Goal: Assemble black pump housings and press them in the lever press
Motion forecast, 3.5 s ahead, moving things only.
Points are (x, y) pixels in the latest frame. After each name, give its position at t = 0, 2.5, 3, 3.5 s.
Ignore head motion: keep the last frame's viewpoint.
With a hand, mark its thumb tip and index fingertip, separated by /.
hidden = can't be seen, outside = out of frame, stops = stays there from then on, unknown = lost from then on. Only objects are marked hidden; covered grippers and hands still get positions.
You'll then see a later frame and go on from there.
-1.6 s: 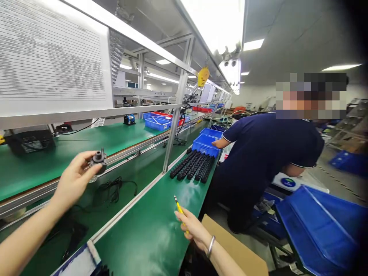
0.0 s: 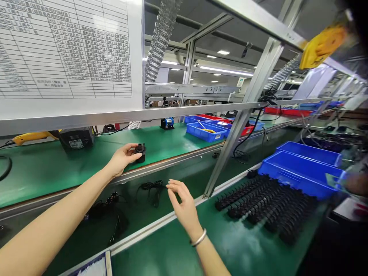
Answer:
black pump housing with cover: (140, 153) outside outside outside
left hand: (143, 154)/(141, 146) outside outside outside

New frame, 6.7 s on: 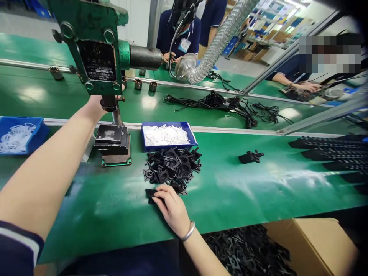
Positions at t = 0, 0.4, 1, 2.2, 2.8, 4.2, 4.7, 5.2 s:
black pump housing: (46, 189) (46, 189) (71, 196) (114, 216) (113, 216) (108, 128) (111, 126) (109, 133)
black pump cover with nozzles: (152, 195) (147, 202) (135, 202) (122, 215) (121, 213) (109, 121) (112, 119) (110, 126)
right hand: (155, 199)/(154, 195) (148, 203)/(141, 195) (151, 211)/(145, 189) (121, 222)/(122, 215) (118, 222)/(121, 213) unknown

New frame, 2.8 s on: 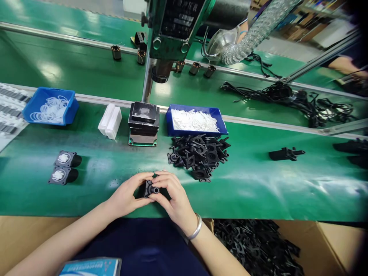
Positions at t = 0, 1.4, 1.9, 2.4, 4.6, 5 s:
black pump housing: (145, 189) (144, 104) (148, 101) (151, 107) hidden (299, 156)
black pump housing: (63, 176) (63, 176) (63, 176) (63, 176) (63, 176) (84, 187)
black pump cover with nozzles: (152, 189) (146, 96) (149, 94) (152, 100) hidden (309, 154)
black pump cover with nozzles: hidden hidden hidden hidden (211, 172) (164, 183)
left hand: (153, 199)/(152, 176) (149, 109)/(143, 94) (154, 106)/(146, 90) (161, 116)/(149, 100) (79, 176)/(33, 163) (96, 186)/(78, 169)

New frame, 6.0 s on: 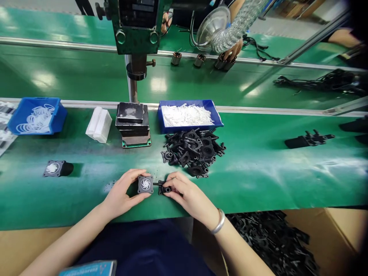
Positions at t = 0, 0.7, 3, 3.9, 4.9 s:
black pump housing: (145, 185) (140, 185) (127, 101) (225, 170) (316, 132)
black pump cover with nozzles: (309, 140) (309, 140) (309, 140) (194, 154) (309, 130)
black pump cover with nozzles: (164, 188) (144, 183) (127, 92) (233, 167) (322, 128)
left hand: (147, 193)/(146, 172) (145, 192)/(144, 170) (135, 110)/(127, 92) (211, 175)/(219, 154) (214, 192)/(223, 189)
right hand: (167, 192)/(164, 190) (142, 189)/(146, 185) unknown

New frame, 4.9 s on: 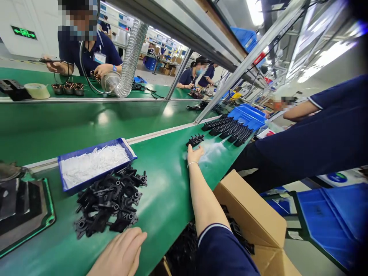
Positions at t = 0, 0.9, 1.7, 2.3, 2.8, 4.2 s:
black pump cover with nozzles: hidden (148, 185) outside outside outside outside
right hand: (187, 143)/(190, 141) (145, 186)/(149, 178) outside outside outside outside

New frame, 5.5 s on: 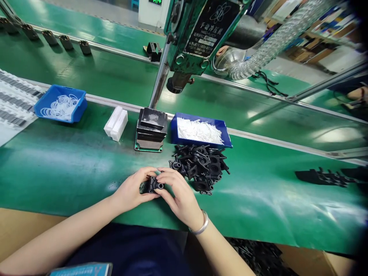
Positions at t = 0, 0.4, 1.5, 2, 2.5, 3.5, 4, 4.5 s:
black pump housing: (149, 186) (149, 186) (154, 110) (157, 106) (160, 108) (246, 193) (305, 170) (341, 175)
black pump cover with nozzles: (156, 184) (155, 185) (158, 103) (161, 100) (164, 100) (251, 193) (315, 167) (350, 173)
left hand: (158, 194)/(157, 172) (157, 194)/(158, 172) (162, 115)/(157, 100) (166, 114)/(160, 98) (167, 115)/(160, 98) (236, 197)/(252, 178) (227, 207)/(239, 203) (222, 205)/(237, 205)

